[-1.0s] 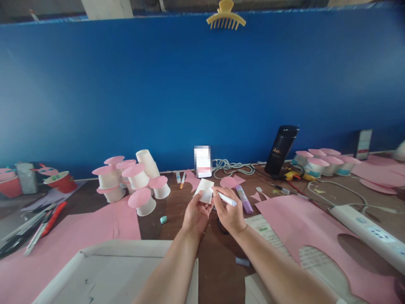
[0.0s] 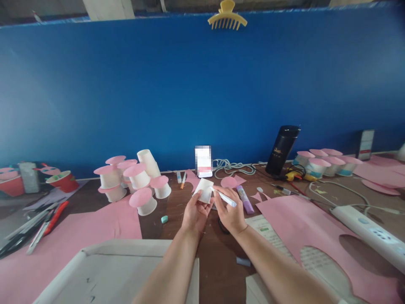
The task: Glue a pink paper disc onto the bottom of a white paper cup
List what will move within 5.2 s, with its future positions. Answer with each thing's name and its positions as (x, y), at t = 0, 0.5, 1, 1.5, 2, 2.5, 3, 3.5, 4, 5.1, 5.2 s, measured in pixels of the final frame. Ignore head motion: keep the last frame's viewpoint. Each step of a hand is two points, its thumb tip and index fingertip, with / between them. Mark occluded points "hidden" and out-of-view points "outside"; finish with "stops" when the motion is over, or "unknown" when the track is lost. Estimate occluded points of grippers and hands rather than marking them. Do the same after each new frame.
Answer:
white paper cup: (204, 190) (204, 190) (205, 190) (206, 190) (206, 192) (211, 192) (211, 194) (210, 191) (205, 192) stops
white and lilac marker pen: (225, 198) (227, 196) (227, 199) (227, 197) (226, 198) (230, 191) (233, 191) (232, 190) (229, 192) stops
left hand: (202, 192)/(202, 189) (201, 190)/(202, 188) (203, 192)/(203, 189) (203, 192)/(206, 189) (205, 193)/(207, 189) (209, 193)/(210, 191) (225, 205)/(217, 192) (219, 198)/(216, 197) (210, 194)/(207, 195) (214, 195)/(211, 197) (213, 195)/(211, 196)
right hand: (217, 194)/(213, 188) (219, 192)/(216, 186) (219, 194)/(216, 187) (220, 194)/(216, 186) (219, 195)/(215, 188) (224, 185)/(224, 178) (226, 184)/(225, 179) (225, 185)/(224, 176) (221, 189)/(217, 183) (218, 191)/(216, 188) (218, 192)/(216, 189)

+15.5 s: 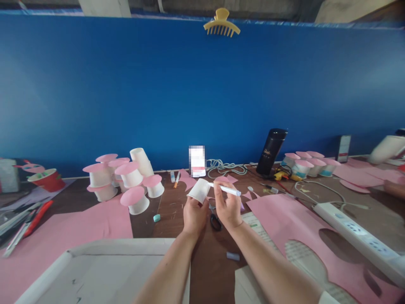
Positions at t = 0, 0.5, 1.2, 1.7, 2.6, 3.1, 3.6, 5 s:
white paper cup: (199, 191) (201, 192) (199, 190) (198, 187) (211, 187) (209, 185) (206, 181) (179, 159)
left hand: (205, 198)/(204, 199) (207, 199)/(205, 199) (205, 197)/(204, 197) (207, 192)/(205, 191) (218, 198)/(218, 193) (215, 195)/(217, 192) (209, 191)/(212, 189) (180, 174)/(181, 174)
right hand: (218, 187)/(214, 183) (216, 186)/(213, 184) (215, 187)/(212, 185) (217, 182)/(216, 179) (223, 180)/(214, 179) (218, 181)/(214, 179) (216, 184)/(216, 177) (214, 186)/(212, 181)

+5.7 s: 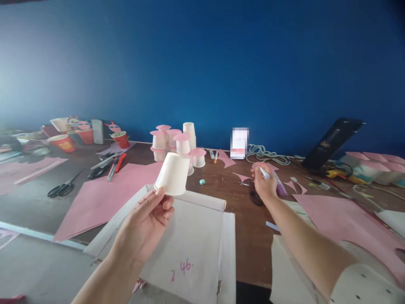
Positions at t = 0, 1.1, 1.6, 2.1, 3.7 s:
white paper cup: (173, 174) (128, 191) (174, 179) (239, 157) (244, 158)
left hand: (163, 192)/(161, 194) (114, 207)/(120, 211) (164, 195)/(167, 197) (232, 169)/(230, 171) (249, 167)/(249, 172)

